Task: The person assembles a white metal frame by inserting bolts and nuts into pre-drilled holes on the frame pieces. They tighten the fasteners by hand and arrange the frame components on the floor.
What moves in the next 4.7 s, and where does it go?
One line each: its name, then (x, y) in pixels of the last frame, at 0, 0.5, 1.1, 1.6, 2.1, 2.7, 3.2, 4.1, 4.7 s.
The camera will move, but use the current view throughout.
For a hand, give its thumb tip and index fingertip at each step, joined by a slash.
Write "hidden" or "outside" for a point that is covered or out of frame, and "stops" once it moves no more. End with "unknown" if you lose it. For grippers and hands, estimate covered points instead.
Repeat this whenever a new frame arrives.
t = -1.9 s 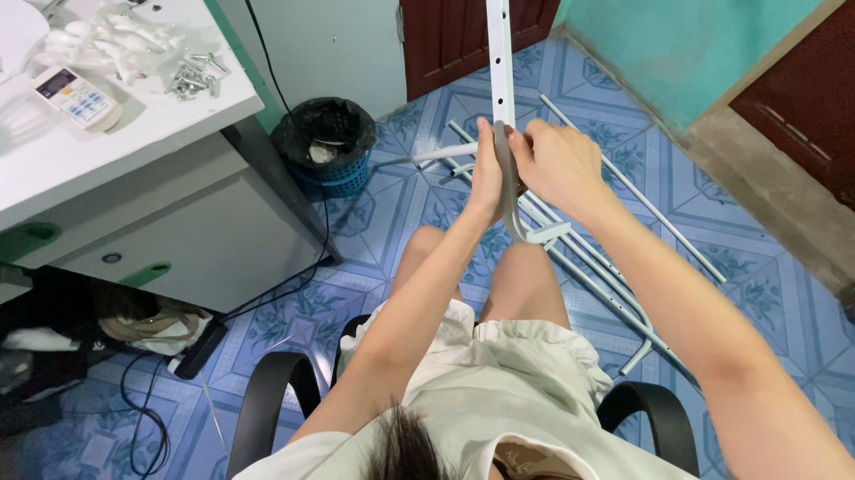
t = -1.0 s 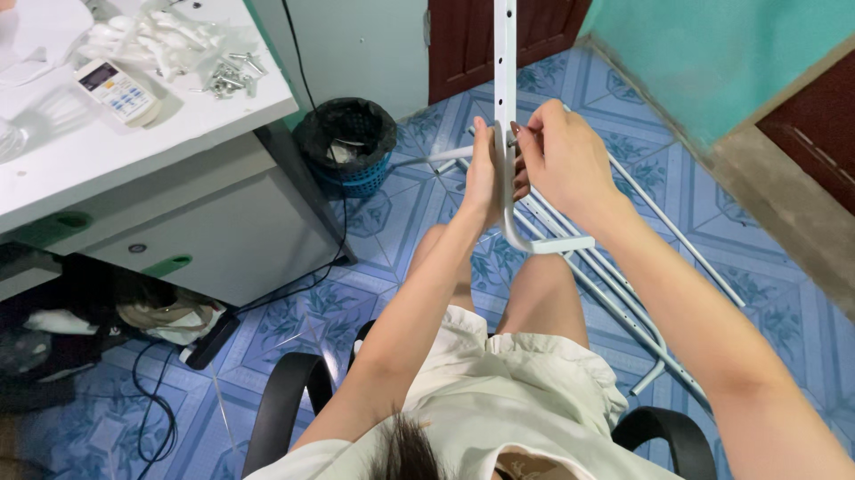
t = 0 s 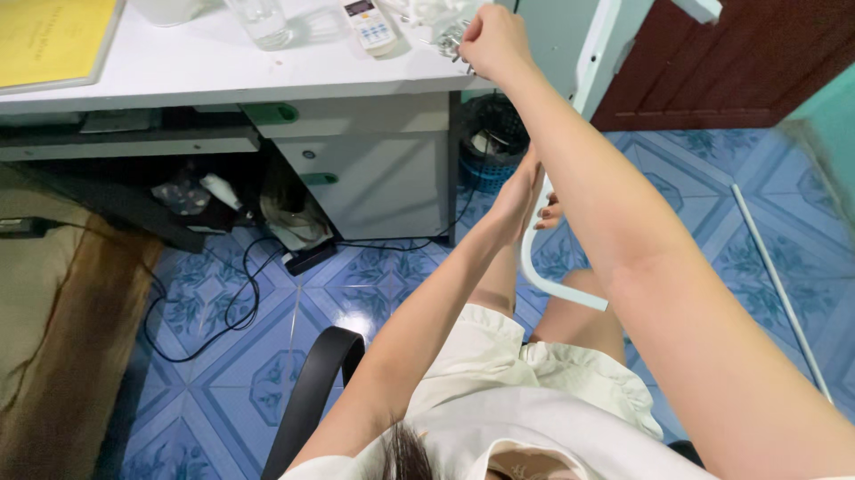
white U-shaped square bar with holes: (577, 107) (559, 111) (563, 104) (554, 147) (640, 152) outside (804, 408) (795, 333) (760, 360)
straight white metal tube: hidden hidden hidden hidden (573, 181) (643, 211) (722, 215) (766, 262) (764, 279)
silver bolt: (470, 69) (435, 55) hidden hidden hidden hidden hidden hidden hidden
left hand: (538, 138)/(566, 173) (515, 143)/(544, 177) (537, 150)/(549, 173) (552, 155)/(559, 175) (619, 171)/(635, 215) (751, 286)/(733, 251) (790, 355)/(796, 310) (797, 375)/(804, 344) (742, 405)/(777, 406)
right hand: (462, 44)/(469, 40) (439, 46)/(441, 43) (441, 54)/(428, 35) (454, 33)/(459, 31) (622, 178)/(614, 170) (854, 373)/(845, 361) (801, 410)/(791, 406) (805, 310)/(793, 334) (758, 354)/(772, 357)

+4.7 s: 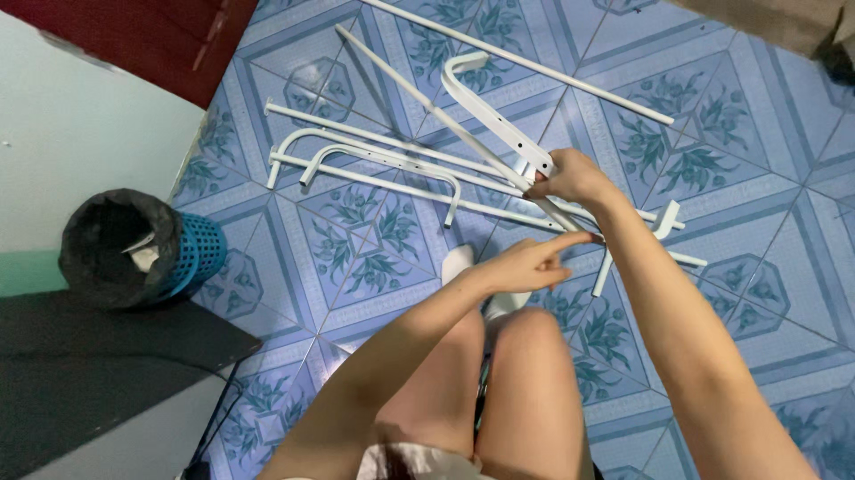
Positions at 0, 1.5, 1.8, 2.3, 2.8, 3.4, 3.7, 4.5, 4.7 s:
white U-shaped square bar with holes: (544, 164) (620, 194) (615, 199) (625, 199) (620, 200) (595, 200) stops
straight white metal tube: (468, 137) (434, 119) (432, 118) (436, 113) (440, 116) (425, 132) stops
left hand: (560, 278)/(580, 242) (486, 153)/(485, 157) (490, 153)/(485, 157) (494, 145)/(489, 151) (497, 152)/(492, 161) (537, 155)/(515, 142) (490, 155)/(523, 132) outside outside
right hand: (532, 198)/(542, 182) (610, 196)/(621, 200) (609, 201)/(621, 198) (617, 197)/(625, 195) (612, 205)/(624, 192) (571, 147)/(546, 138) (518, 175)/(518, 131) outside outside

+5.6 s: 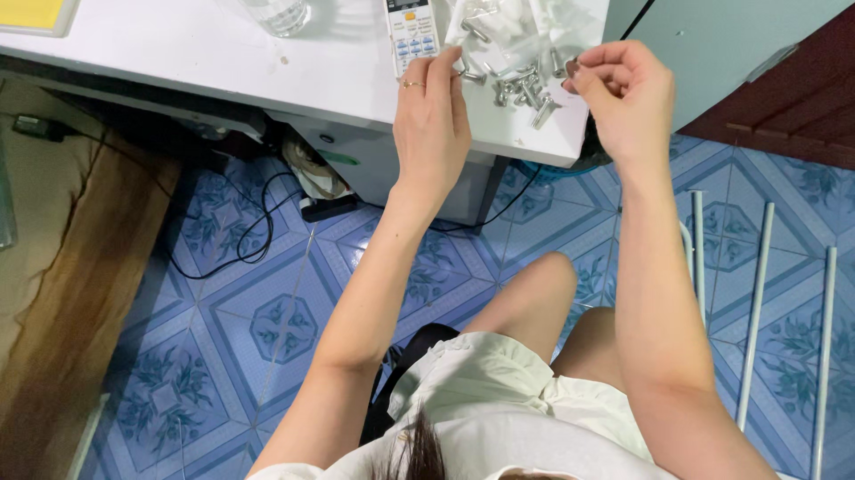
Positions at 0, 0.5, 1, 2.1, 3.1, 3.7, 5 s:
handful of silver bolts: (468, 73) (462, 72) (469, 67) (396, 61) (374, 111) (498, 152) (689, 240)
silver bolt: (570, 67) (593, 81) (578, 60) (571, 65) (569, 88) (655, 122) (712, 260)
left hand: (456, 82)/(456, 53) (454, 84)/(464, 62) (469, 97)/(466, 77) (398, 45)/(386, 53) (342, 68)/(349, 78) (511, 87)/(506, 101) (720, 242)/(704, 249)
right hand: (574, 69)/(583, 53) (603, 61)/(600, 50) (583, 67)/(590, 58) (544, 58)/(547, 48) (569, 61)/(561, 54) (679, 122)/(668, 108) (731, 270)/(723, 262)

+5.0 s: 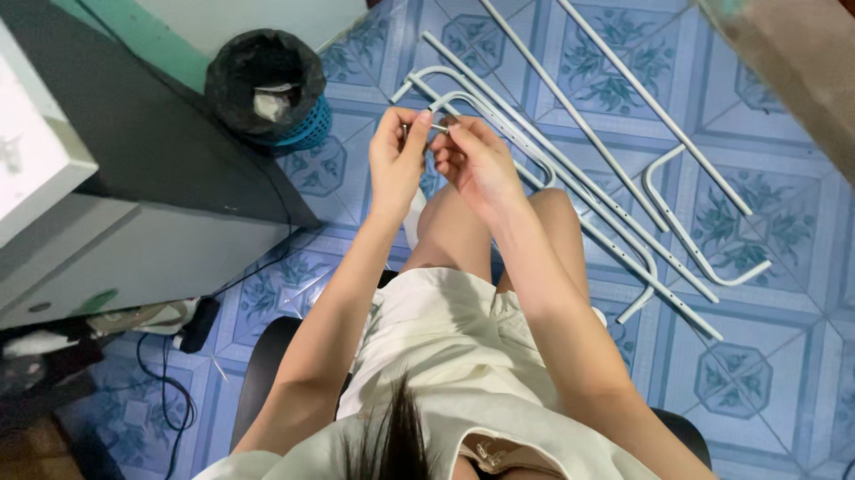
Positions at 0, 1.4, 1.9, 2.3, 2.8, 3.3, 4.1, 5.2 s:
handful of silver bolts: (406, 131) (140, 210) (134, 184) (119, 178) (106, 174) (108, 171) (64, 175) (381, 88)
silver bolt: hidden (98, 78) (85, 121) (105, 133) hidden hidden hidden hidden
silver bolt: hidden hidden hidden (81, 54) (84, 39) (88, 89) hidden hidden
silver bolt: hidden hidden hidden hidden hidden hidden (94, 83) (412, 59)
left hand: (423, 114)/(422, 128) (101, 177)/(117, 155) (93, 144)/(116, 137) (78, 155)/(104, 142) (55, 150)/(95, 145) (70, 150)/(87, 113) (45, 166)/(33, 116) (365, 62)/(383, 57)
right hand: (455, 124)/(448, 123) (104, 85)/(106, 54) (87, 129)/(81, 107) (102, 63)/(98, 55) (116, 52)/(127, 44) (121, 101)/(115, 79) (115, 87)/(96, 58) (426, 75)/(440, 53)

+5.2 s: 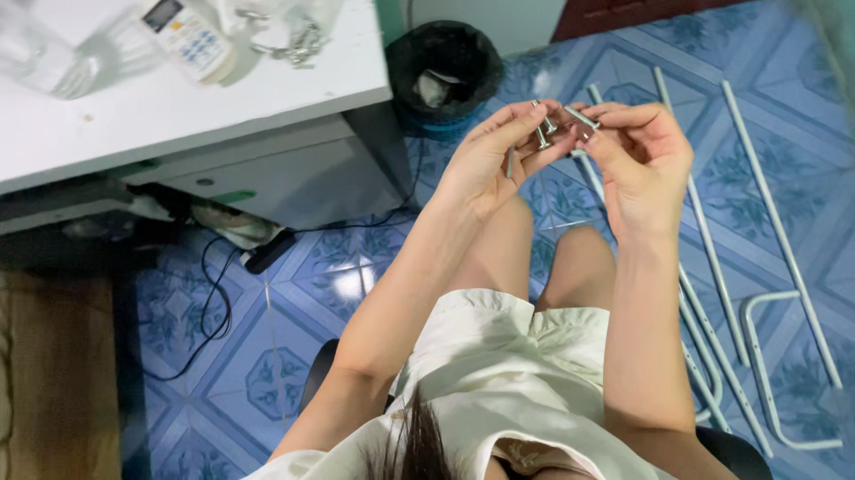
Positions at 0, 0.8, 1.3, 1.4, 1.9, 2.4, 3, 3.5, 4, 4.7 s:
handful of silver bolts: (537, 133) (687, 186) (708, 196) (718, 195) (717, 173) (453, 21) hidden hidden hidden (635, 176)
silver bolt: (583, 119) (732, 167) (782, 202) (795, 207) (797, 174) (501, 9) (308, 17) (308, 18) (414, 15) (646, 182)
left hand: (534, 109)/(549, 109) (703, 155)/(727, 159) (716, 173)/(762, 171) (723, 177)/(775, 171) (733, 147)/(774, 137) (459, 24)/outside (271, 29)/outside (264, 19)/outside (373, 37)/outside (645, 158)/(659, 171)
right hand: (589, 135)/(610, 121) (725, 193)/(754, 180) (787, 226)/(799, 217) (796, 235)/(811, 223) (804, 203)/(815, 186) (517, 36)/(515, 11) (313, 15)/outside (318, 17)/(301, 5) (440, 25)/(430, 12) (642, 188)/(658, 178)

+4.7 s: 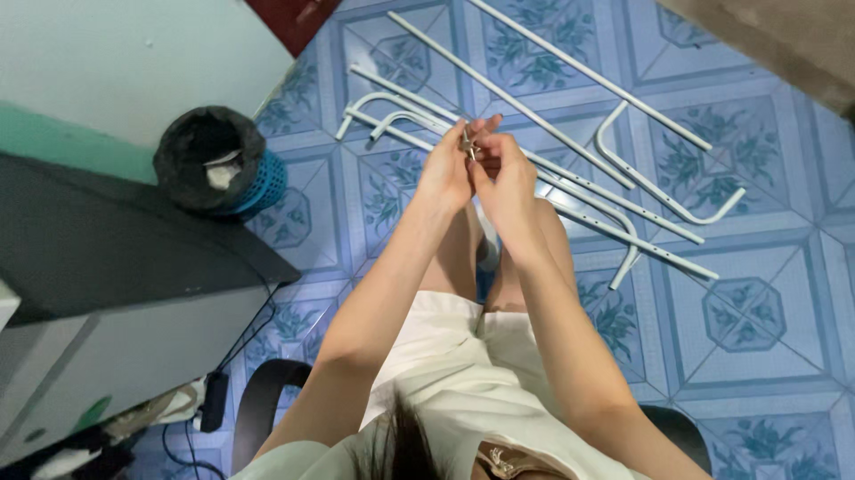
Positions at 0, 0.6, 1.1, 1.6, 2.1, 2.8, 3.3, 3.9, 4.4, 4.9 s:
white U-shaped square bar with holes: (647, 184) (647, 184) (647, 184) (647, 184) (635, 188) (628, 169) (601, 148) (549, 98) (525, 97) (510, 79)
straight white metal tube: (512, 101) (512, 101) (512, 101) (512, 101) (512, 101) (512, 101) (512, 101) (512, 101) (512, 101) (512, 127)
handful of silver bolts: (466, 140) (483, 166) hidden hidden hidden hidden hidden hidden hidden hidden
left hand: (464, 117)/(484, 123) (485, 150)/(488, 155) (487, 176)/(493, 184) (523, 171)/(524, 177) (527, 161)/(517, 169) (512, 180)/(505, 184) (498, 178)/(487, 190) (541, 130)/(545, 136) (522, 122)/(515, 145) (504, 116)/(495, 134)
right hand: (474, 160)/(481, 142) (603, 180)/(600, 175) (573, 175)/(567, 173) (596, 194)/(605, 191) (605, 197)/(615, 182) (606, 180)/(607, 177) (579, 156)/(583, 151) (529, 103)/(525, 103) (537, 111)/(537, 118) (550, 161)/(557, 152)

